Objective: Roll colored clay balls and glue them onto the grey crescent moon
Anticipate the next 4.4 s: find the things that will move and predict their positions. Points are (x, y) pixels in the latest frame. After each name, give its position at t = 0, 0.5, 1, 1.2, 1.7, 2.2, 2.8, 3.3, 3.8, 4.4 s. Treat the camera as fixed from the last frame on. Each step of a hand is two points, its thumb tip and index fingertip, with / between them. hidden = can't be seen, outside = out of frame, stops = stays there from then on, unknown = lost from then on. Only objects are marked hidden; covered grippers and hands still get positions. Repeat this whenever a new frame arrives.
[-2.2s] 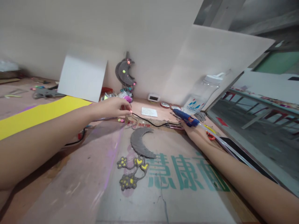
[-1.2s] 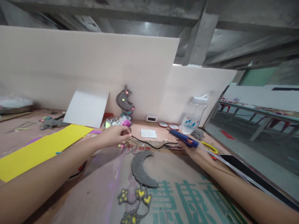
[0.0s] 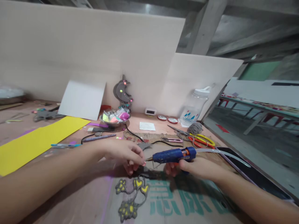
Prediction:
blue hot glue gun: (175, 155) (182, 143) (179, 148) (178, 152) (177, 153) (177, 154) (177, 154) (177, 154) (177, 154) (180, 149)
pink clay ball: (143, 162) (148, 148) (146, 147) (147, 149) (148, 152) (148, 154) stops
grey crescent moon with yellow charms: (142, 171) (148, 160) (149, 158) (150, 162) stops
left hand: (147, 166)/(142, 166) (151, 151)/(149, 149) (150, 149)/(147, 149) (149, 149)/(146, 151) (150, 154)/(150, 153) (151, 156)/(150, 155) stops
right hand: (178, 162)/(170, 173) (182, 148)/(176, 157) (179, 156)/(176, 163) (179, 161)/(178, 167) (178, 160)/(190, 169) (177, 162)/(181, 164) (177, 164)/(172, 160) (177, 164)/(172, 159) (177, 165)/(173, 161) (183, 157)/(187, 166)

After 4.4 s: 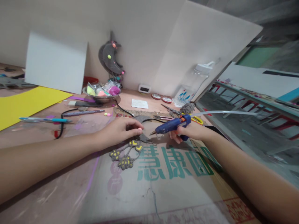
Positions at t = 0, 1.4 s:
blue hot glue gun: (173, 125) (171, 111)
pink clay ball: (140, 129) (149, 138)
left hand: (142, 131)/(143, 131) (149, 139)/(150, 138)
right hand: (175, 131)/(177, 140) (167, 113)/(163, 123)

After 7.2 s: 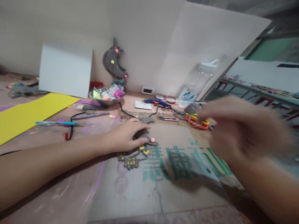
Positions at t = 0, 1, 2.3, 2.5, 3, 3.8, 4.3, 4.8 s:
left hand: (147, 139)/(150, 129) (146, 134)/(150, 130) stops
right hand: (198, 107)/(185, 105) (158, 103)/(160, 107) (161, 105)/(163, 101) (167, 109)/(164, 103) (158, 134)/(155, 135) (152, 140)/(150, 138) (152, 140)/(149, 137) (152, 140)/(149, 140)

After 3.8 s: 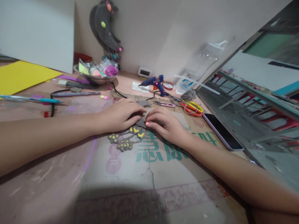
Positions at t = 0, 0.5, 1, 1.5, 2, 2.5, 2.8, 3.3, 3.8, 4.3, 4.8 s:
left hand: (140, 118)/(145, 114) (141, 117)/(145, 115) (141, 117)/(146, 115) (141, 117)/(146, 116) (141, 117)/(146, 115) (141, 117)/(145, 115) (141, 117)/(145, 115) (141, 117)/(145, 115) (141, 118)/(144, 116) (139, 116)/(149, 115) (142, 122)/(151, 123)
right hand: (148, 123)/(146, 121) (148, 123)/(145, 120) (148, 123)/(145, 123) (149, 123)/(146, 123) (149, 123)/(146, 122) (152, 119)/(148, 123) (153, 119)/(148, 125) (158, 120)/(152, 125) (159, 120)/(152, 125) (162, 114)/(154, 115) (160, 111)/(154, 113)

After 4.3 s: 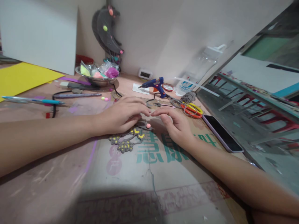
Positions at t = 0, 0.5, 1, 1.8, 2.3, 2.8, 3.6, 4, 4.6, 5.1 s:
left hand: (139, 118)/(149, 117) (142, 123)/(152, 125) (142, 124)/(151, 124) (143, 126)/(153, 124) (135, 113)/(145, 109) (137, 114)/(144, 112) stops
right hand: (162, 115)/(155, 117) (160, 113)/(154, 115) (161, 112)/(154, 114) (160, 113)/(156, 120) (149, 126)/(145, 123) (149, 126)/(145, 124) (156, 126)/(150, 128) (157, 126)/(150, 128) (157, 126)/(150, 128) (157, 126)/(150, 125)

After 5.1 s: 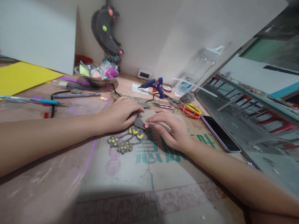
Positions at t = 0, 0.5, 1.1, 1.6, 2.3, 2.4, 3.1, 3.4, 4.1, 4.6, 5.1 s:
blue hot glue gun: (152, 83) (152, 83) (152, 83) (152, 83) (152, 83) (152, 83) (168, 76) (176, 104) (169, 115) stops
left hand: (135, 115)/(142, 113) (135, 116)/(142, 113) (138, 119)/(145, 119) (143, 128)/(151, 127) (138, 116)/(144, 118) (137, 116)/(144, 116) (135, 113)/(141, 112) (135, 114)/(139, 113) (135, 123)/(145, 114) (133, 123)/(142, 119) (134, 123)/(140, 121)
right hand: (156, 126)/(149, 125) (156, 126)/(148, 126) (158, 122)/(151, 117) (158, 117)/(152, 114) (168, 100)/(167, 92) (164, 97)/(165, 86) (161, 85)/(159, 90) (169, 113)/(167, 116) (165, 122)/(171, 129) (164, 124)/(170, 127) (164, 124)/(164, 123)

